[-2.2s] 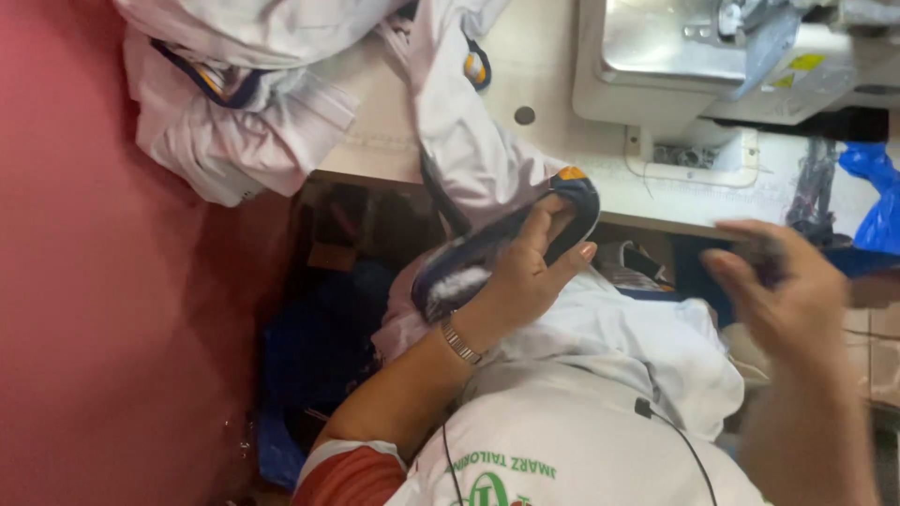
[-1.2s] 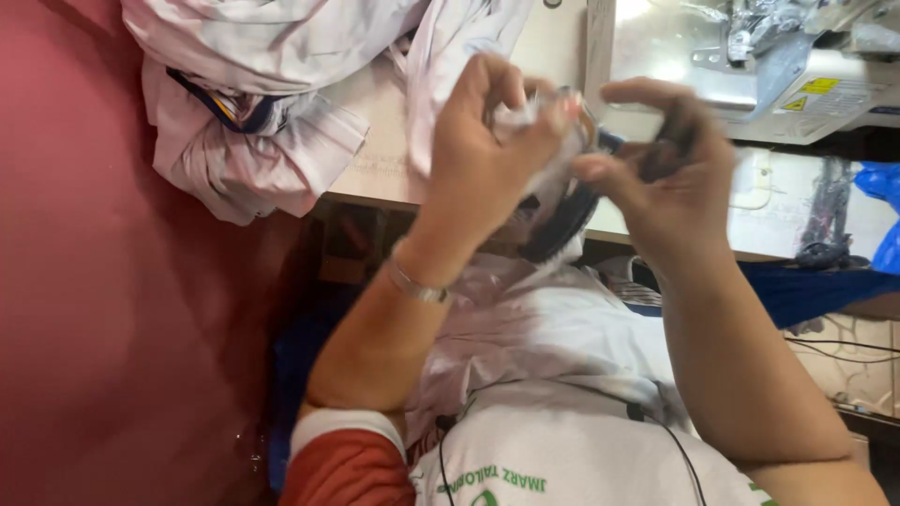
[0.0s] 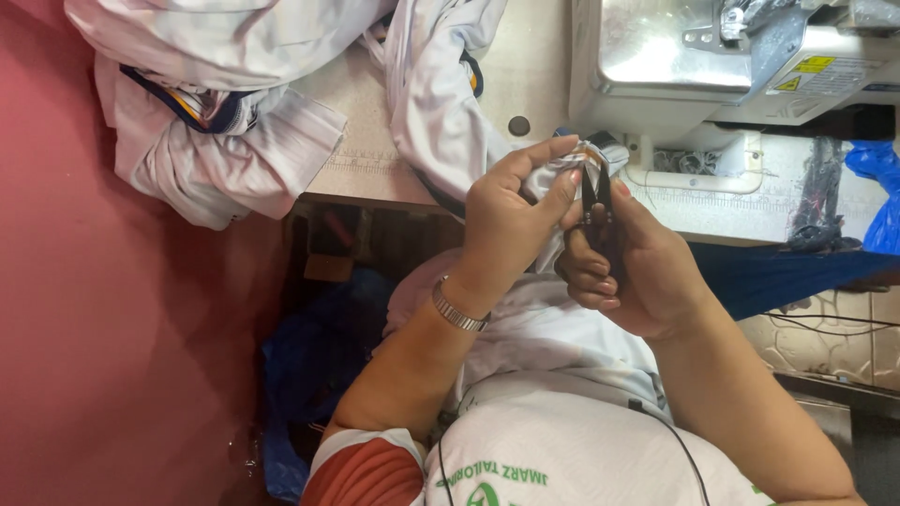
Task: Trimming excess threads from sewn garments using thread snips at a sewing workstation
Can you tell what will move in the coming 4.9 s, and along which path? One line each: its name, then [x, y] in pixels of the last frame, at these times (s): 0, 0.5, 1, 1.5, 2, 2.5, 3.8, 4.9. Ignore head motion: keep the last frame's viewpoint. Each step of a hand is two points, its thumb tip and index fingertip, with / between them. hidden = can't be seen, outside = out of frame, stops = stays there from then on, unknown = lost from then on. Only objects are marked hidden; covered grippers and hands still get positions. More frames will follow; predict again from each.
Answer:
purple-handled thread snips: [598, 214] [602, 210] [603, 217] [648, 186] [571, 130] [736, 131] [784, 145] [765, 166]
white jersey with navy trim: [478, 155] [482, 153] [481, 153] [487, 151] [478, 164] [567, 144] [627, 127] [601, 90]
left hand: [574, 176]/[570, 145] [577, 179]/[578, 145] [573, 182]/[585, 151] [573, 172]/[571, 144] [479, 86]/[483, 55] [694, 40]/[716, 38] [714, 112]/[743, 51] [697, 212]/[693, 159]
right hand: [615, 180]/[570, 227] [622, 178]/[578, 226] [622, 180]/[574, 228] [639, 174]/[603, 189] [539, 159]/[526, 174] [686, 134]/[691, 147] [724, 147]/[722, 138] [708, 164]/[726, 141]

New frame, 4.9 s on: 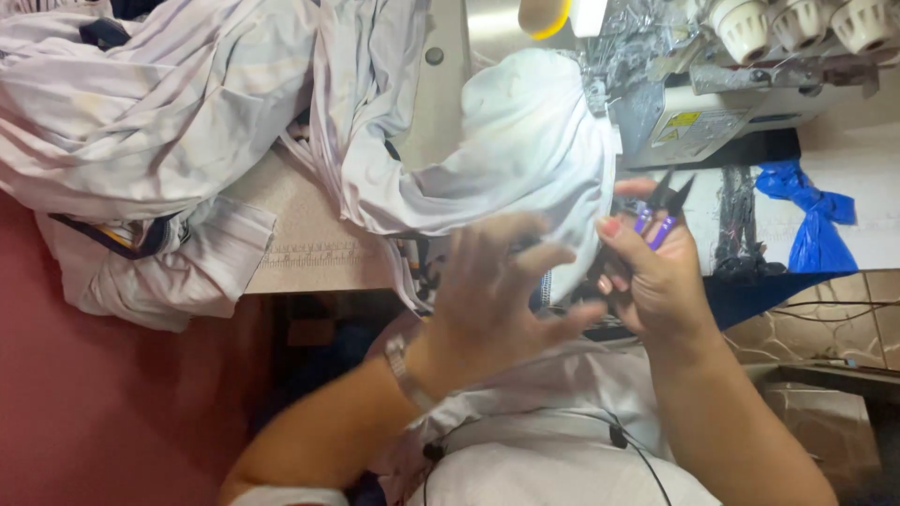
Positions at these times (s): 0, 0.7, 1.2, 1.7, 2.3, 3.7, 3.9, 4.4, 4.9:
purple-handled thread snips: [657, 215] [729, 64] [683, 199] [671, 287] [652, 181] [656, 277] [642, 229] [600, 196] [651, 281]
white jersey with navy trim: [492, 162] [465, 153] [436, 151] [459, 159] [444, 142] [453, 158] [441, 146] [431, 151] [455, 158]
left hand: [583, 282]/[564, 236] [471, 212]/[437, 81] [598, 171]/[559, 95] [584, 238]/[594, 243] [517, 176]/[531, 157] [584, 219]/[588, 224] [575, 183]/[578, 187] [487, 246]/[497, 243] [595, 220]/[612, 208]
right hand: [603, 219]/[619, 193] [619, 73]/[645, 62] [615, 185]/[630, 180] [618, 271]/[617, 270] [603, 172]/[608, 167] [620, 251]/[614, 251] [607, 213]/[605, 207] [571, 186]/[569, 175] [626, 258]/[621, 258]

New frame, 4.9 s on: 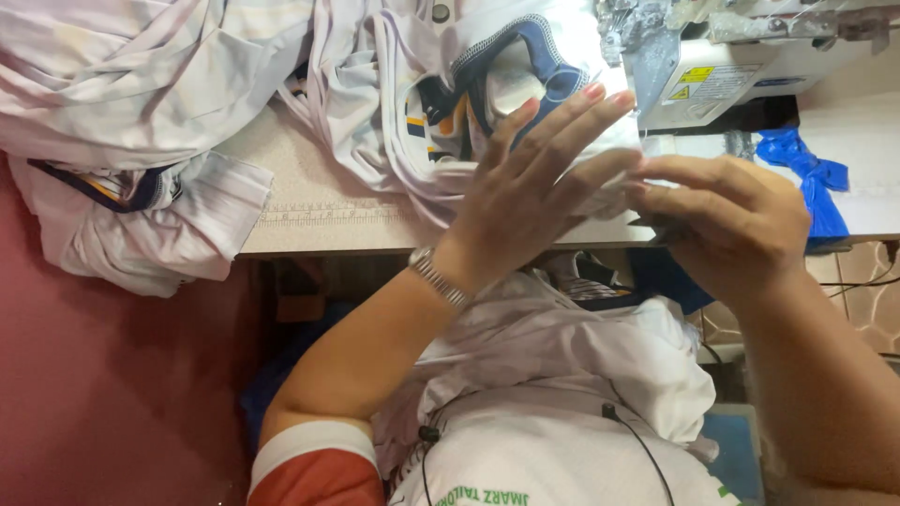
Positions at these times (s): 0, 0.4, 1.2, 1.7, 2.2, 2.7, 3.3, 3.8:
purple-handled thread snips: [664, 225] [669, 250] [649, 152] [634, 111] [622, 197] [650, 208] [655, 106] [677, 101]
white jersey with navy trim: [471, 98] [470, 97] [440, 86] [448, 82] [433, 88] [464, 90] [465, 79] [451, 55]
left hand: [610, 166]/[631, 147] [610, 184]/[615, 183] [584, 91]/[586, 106] [451, 175]/[467, 150] [587, 155]/[591, 70] [587, 146]/[591, 166] [391, 62]/[385, 66] [529, 136]/[529, 117]
right hand: [640, 202]/[635, 203] [653, 222]/[636, 219] [618, 128]/[623, 126] [605, 90]/[600, 90] [599, 164]/[593, 157] [629, 179]/[619, 180] [605, 88]/[609, 87] [633, 85]/[628, 84]

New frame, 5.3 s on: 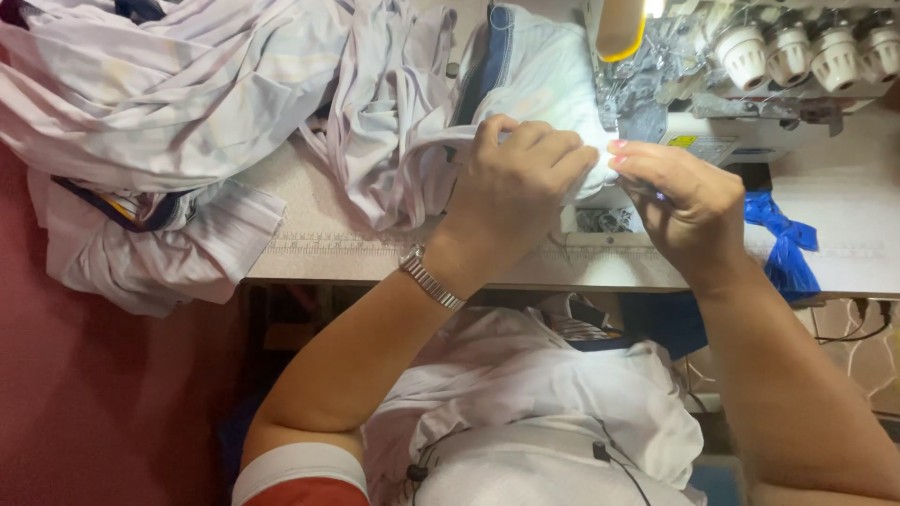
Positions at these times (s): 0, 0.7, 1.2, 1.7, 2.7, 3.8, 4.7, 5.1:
purple-handled thread snips: [647, 193] [614, 204] [648, 268] [657, 223] [601, 214] [669, 233] [608, 191] [649, 252]
white jersey with navy trim: [471, 112] [458, 116] [479, 134] [466, 129] [442, 133] [465, 139] [452, 123] [453, 134]
left hand: [587, 155]/[582, 162] [544, 203]/[560, 192] [600, 199]/[619, 207] [592, 180]/[600, 172] [523, 213]/[519, 175] [587, 165]/[586, 196] [522, 228]/[522, 183] [560, 177]/[592, 148]
right hand: [617, 169]/[615, 165] [588, 182]/[590, 176] [639, 242]/[625, 238] [627, 199]/[624, 197] [569, 195]/[571, 192] [631, 208]/[637, 207] [583, 172]/[581, 170] [622, 211]/[610, 216]

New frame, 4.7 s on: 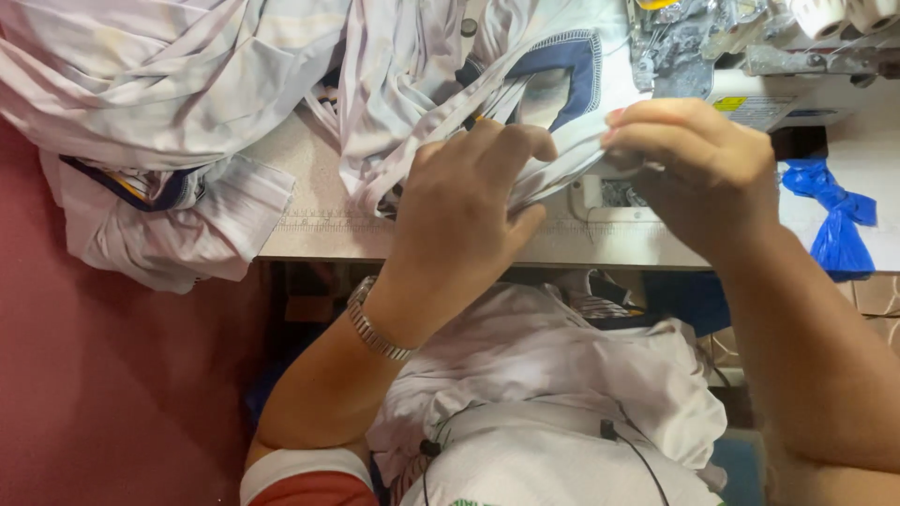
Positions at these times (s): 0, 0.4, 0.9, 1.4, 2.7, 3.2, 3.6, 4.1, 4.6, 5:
purple-handled thread snips: [640, 166] [684, 236] [690, 219] [597, 239] [688, 225] [645, 180] [679, 219] [677, 251] [686, 158] [696, 157]
white jersey with navy trim: [464, 91] [466, 104] [467, 113] [461, 120] [475, 111] [461, 102] [474, 106] [493, 123] [468, 98] [461, 98]
left hand: [541, 209]/[542, 160] [585, 150]/[623, 117] [522, 221]/[512, 211] [516, 196]/[514, 188] [610, 165]/[607, 170] [576, 168]/[574, 181] [611, 170]/[620, 151] [612, 197]/[623, 211] [616, 120]/[628, 132] [613, 126]/[616, 130]
right hand: [612, 145]/[609, 142] [654, 189]/[641, 195] [650, 178]/[648, 169] [581, 192]/[563, 188] [648, 187]/[652, 189] [614, 155]/[613, 147] [635, 186]/[642, 187] [656, 216]/[650, 224] [655, 138]/[650, 137] [666, 127]/[660, 127]

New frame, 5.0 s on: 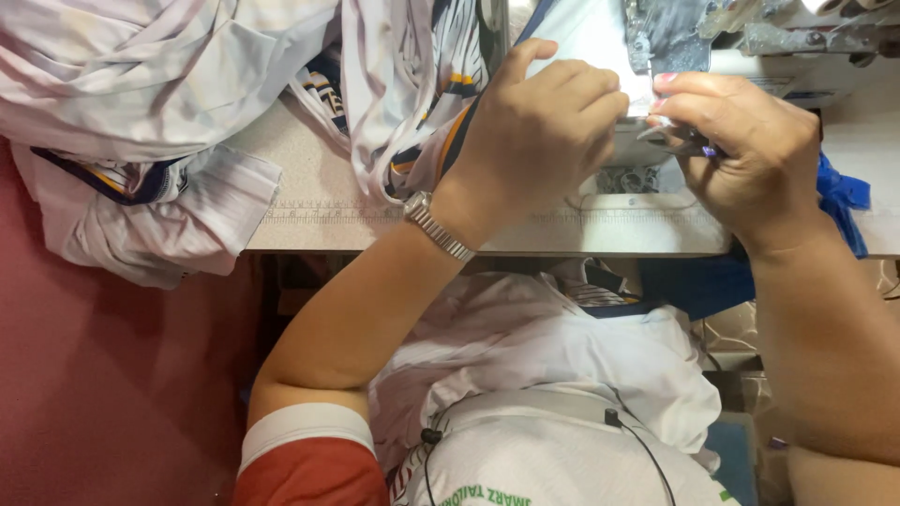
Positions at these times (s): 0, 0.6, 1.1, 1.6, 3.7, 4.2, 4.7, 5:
purple-handled thread snips: [692, 143] [717, 104] [716, 142] hidden hidden hidden hidden [786, 290]
white jersey with navy trim: [450, 84] [442, 84] [439, 79] [432, 83] [515, 359] outside stops
white jersey with navy trim: hidden hidden hidden hidden [216, 138] [190, 132] [344, 159] [351, 160]
left hand: [607, 112]/[610, 116] [619, 86]/[616, 90] [553, 39]/[555, 33] [545, 110]/[556, 90] [407, 289]/[394, 284] [104, 169]/[80, 167] [512, 328]/[513, 293] [350, 211]/[276, 143]
right hand: [661, 112]/[656, 112] [696, 86]/[701, 83] [690, 148]/[718, 118] [589, 72]/[609, 74] unknown

